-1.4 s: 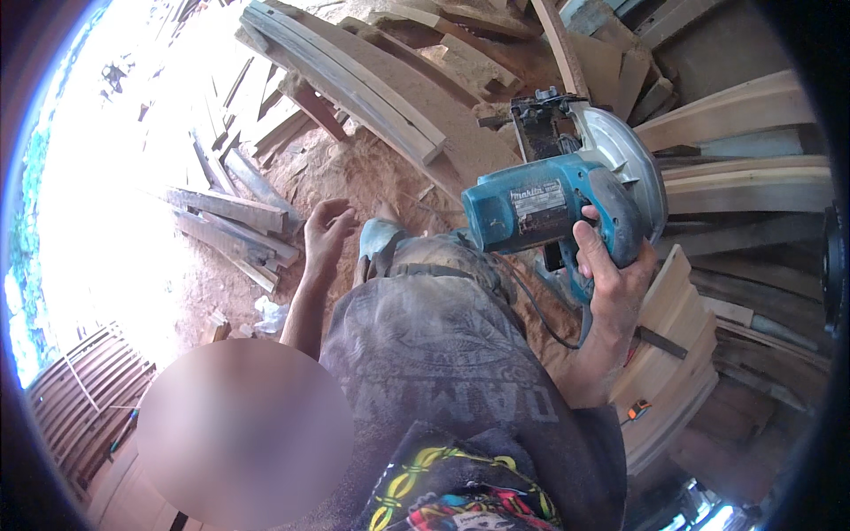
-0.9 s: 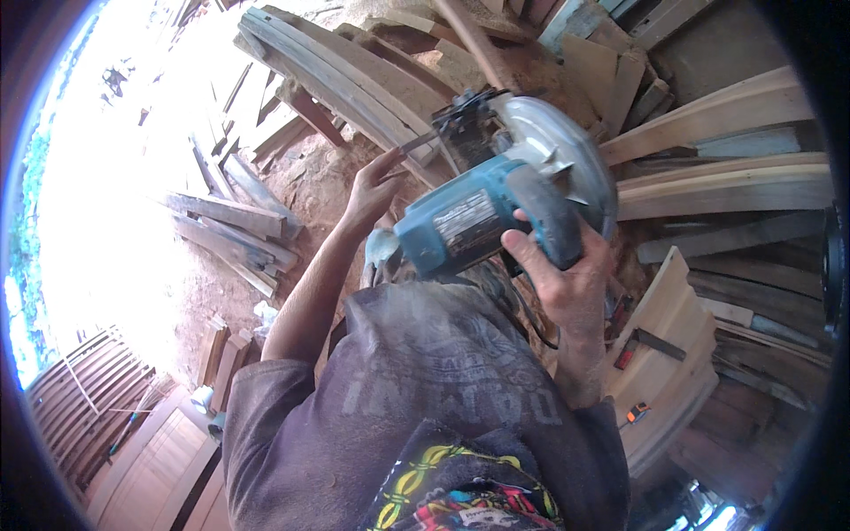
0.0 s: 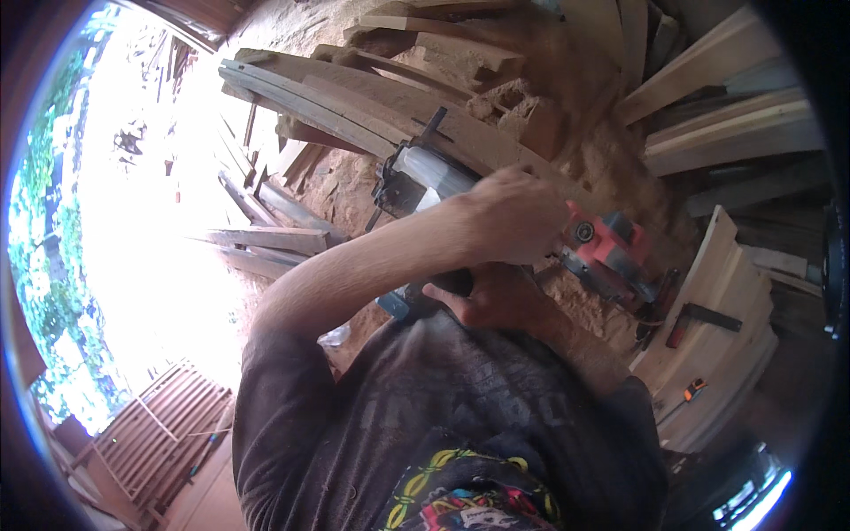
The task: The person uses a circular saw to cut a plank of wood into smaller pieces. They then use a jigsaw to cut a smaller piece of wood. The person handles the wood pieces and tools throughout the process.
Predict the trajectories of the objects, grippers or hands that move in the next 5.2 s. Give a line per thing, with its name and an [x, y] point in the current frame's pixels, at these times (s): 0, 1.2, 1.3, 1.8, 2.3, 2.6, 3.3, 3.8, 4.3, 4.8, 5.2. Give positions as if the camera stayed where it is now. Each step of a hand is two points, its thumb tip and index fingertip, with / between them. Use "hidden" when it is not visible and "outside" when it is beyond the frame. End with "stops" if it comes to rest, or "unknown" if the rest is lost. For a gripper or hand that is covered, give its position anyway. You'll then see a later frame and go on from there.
teal circular saw: [438, 206] [426, 216] [424, 216] [414, 206] [402, 201] [395, 198] [374, 186] [363, 176] [347, 163] [334, 154] [324, 145]
left hand: [537, 237]/[540, 223] [380, 130]/[370, 138] [378, 131]/[369, 139] [369, 124]/[362, 133] [354, 119]/[355, 131] [345, 118]/[343, 132] [347, 107]/[337, 129] [334, 102]/[317, 125] [319, 101]/[319, 124] [309, 95]/[306, 117] [296, 101]/[297, 108]
right hand: [426, 294]/[432, 251] [409, 295]/[409, 263] [408, 294]/[408, 262] [398, 284]/[397, 252] [386, 276]/[383, 244] [376, 270]/[374, 240] [356, 251]/[358, 222] [344, 240]/[346, 209] [329, 228]/[333, 198] [315, 211]/[319, 189] [302, 195]/[302, 174]

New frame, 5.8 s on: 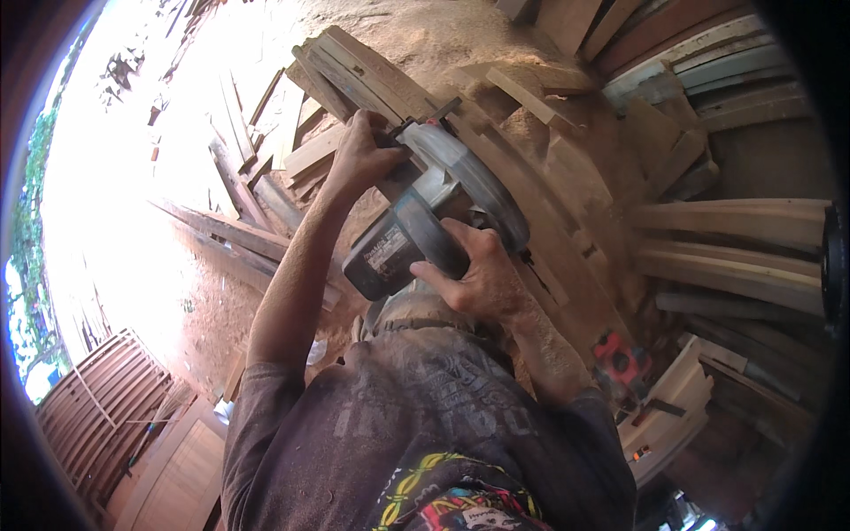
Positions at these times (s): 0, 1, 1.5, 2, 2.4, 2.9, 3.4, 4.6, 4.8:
teal circular saw: [436, 206] [400, 178] [381, 156] [367, 139] [353, 129] [334, 125] [327, 120] [312, 109] [334, 119]
left hand: [402, 152]/[381, 121] [367, 131]/[349, 109] [358, 116]/[336, 92] [338, 106]/[318, 75] [331, 97]/[323, 72] [313, 91]/[320, 75] [307, 80]/[311, 71] [265, 60]/[268, 22] [281, 72]/[282, 18]
right hand: [419, 267]/[422, 241] [374, 235]/[382, 210] [352, 209]/[365, 191] [334, 190]/[345, 172] [319, 180]/[331, 158] [299, 172]/[311, 151] [283, 171]/[298, 147] [301, 179]/[301, 156] [329, 203]/[329, 183]

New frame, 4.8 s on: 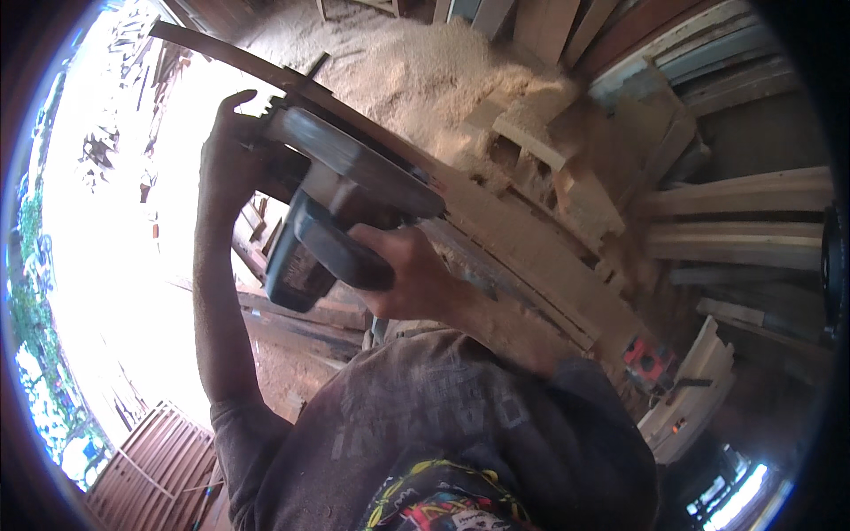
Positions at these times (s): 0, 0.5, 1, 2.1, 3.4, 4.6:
teal circular saw: [335, 189] [574, 259] [645, 309] [647, 314] [654, 329] [650, 332]
long weathered wooden plank: [478, 250] [478, 250] [490, 287] [500, 245] [457, 215] [475, 203]
left hand: [271, 149]/[258, 96] [429, 223]/[428, 169] [466, 292]/[479, 249] [472, 314]/[434, 257] [533, 301]/[553, 275] [445, 346]/[409, 329]
right hand: [350, 270]/[347, 252] [574, 309]/[579, 290] [646, 332]/[651, 323] [655, 338]/[662, 327] [662, 354]/[667, 340] [654, 355]/[655, 335]

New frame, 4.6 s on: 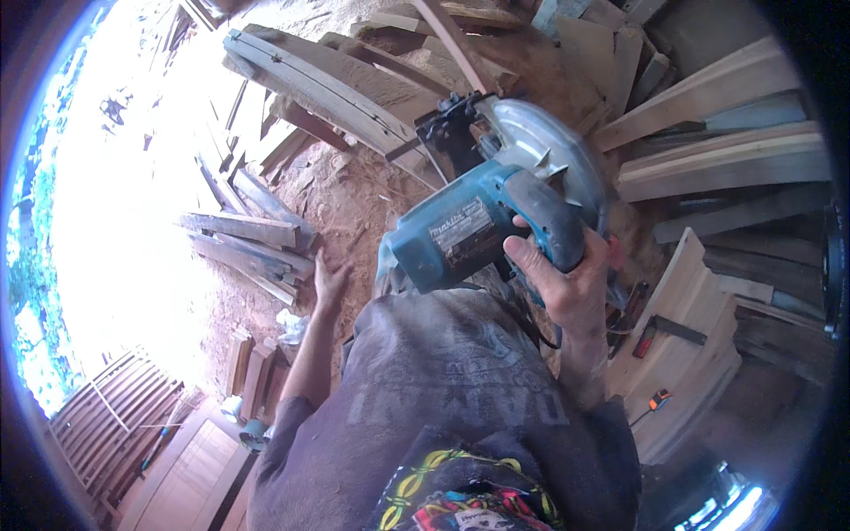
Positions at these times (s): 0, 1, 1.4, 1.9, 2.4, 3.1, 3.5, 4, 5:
teal circular saw: [505, 206] [448, 221] [431, 200] [442, 234] [426, 216] [419, 216] [409, 208] [395, 194] [349, 160]
left hand: [352, 260]/[324, 242] [380, 181]/[346, 133] [541, 266]/[557, 243] [488, 193]/[497, 162] [396, 134]/[372, 124] [388, 128]/[369, 139] [372, 121]/[362, 132] [356, 112]/[349, 121] [328, 85]/[315, 105]
right hand: [512, 238]/[521, 217] [442, 273]/[450, 247] [424, 297]/[432, 270] [418, 285]/[421, 251] [410, 295]/[410, 265] [406, 292]/[403, 265] [395, 283]/[391, 256] [375, 270]/[372, 243] [321, 222]/[322, 197]

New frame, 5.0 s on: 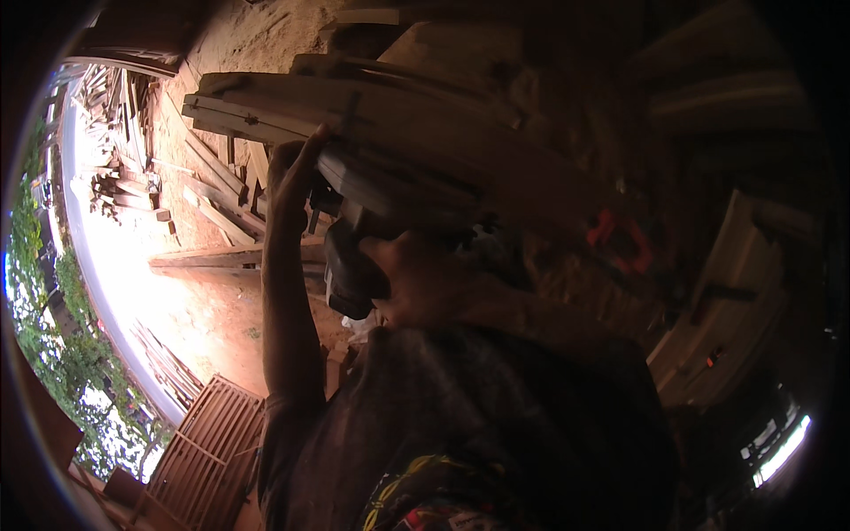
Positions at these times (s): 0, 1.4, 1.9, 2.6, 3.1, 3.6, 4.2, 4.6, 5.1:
teal circular saw: [379, 212] [277, 176] [246, 162] [206, 149] [191, 144] [189, 136] [185, 133] [182, 132] [148, 172]
left hand: [322, 131]/[316, 149] [282, 143]/[265, 127] [265, 141]/[248, 127] [236, 135]/[210, 118] [223, 130]/[210, 111] [203, 129]/[207, 113] [194, 122]/[197, 112] [187, 122]/[190, 111] [156, 144]/[130, 132]
right hand: [373, 296]/[365, 266] [298, 235]/[295, 210] [268, 228]/[267, 204] [229, 208]/[228, 186] [210, 199]/[210, 178] [186, 190]/[190, 173] [173, 184]/[178, 168] [169, 181]/[171, 164] [203, 206]/[194, 192]

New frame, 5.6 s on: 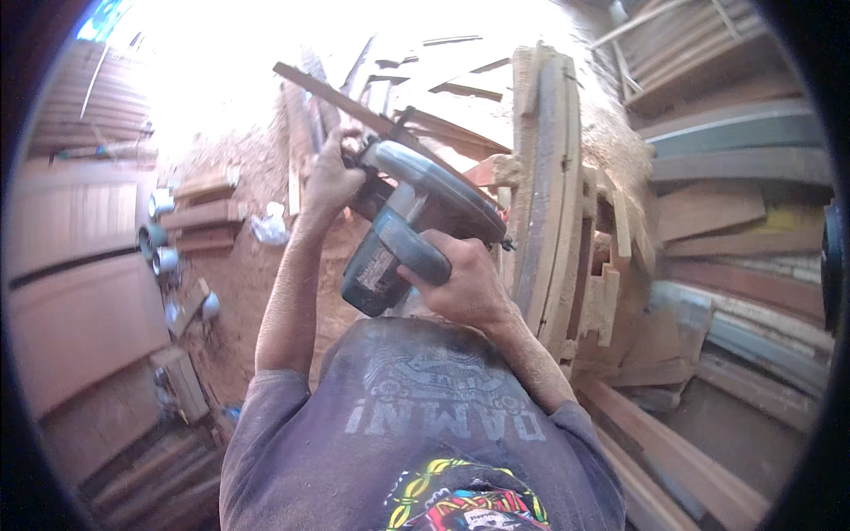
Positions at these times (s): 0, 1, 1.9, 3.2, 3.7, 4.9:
teal circular saw: [409, 215] [350, 328] [304, 286] [319, 276] stops
long weathered wooden plank: [551, 199] [551, 199] [551, 199] [551, 199] [551, 199] [530, 206]
left hand: [365, 171]/[359, 135] [353, 376]/[338, 373] [342, 376]/[336, 375] [346, 367]/[340, 361] [441, 294]/[439, 281] [490, 331]/[500, 310]
right hand: [408, 270]/[412, 251] [391, 331]/[401, 318] [334, 288]/[332, 276] [433, 296]/[437, 289] [519, 305]/[562, 292] [510, 309]/[516, 316]

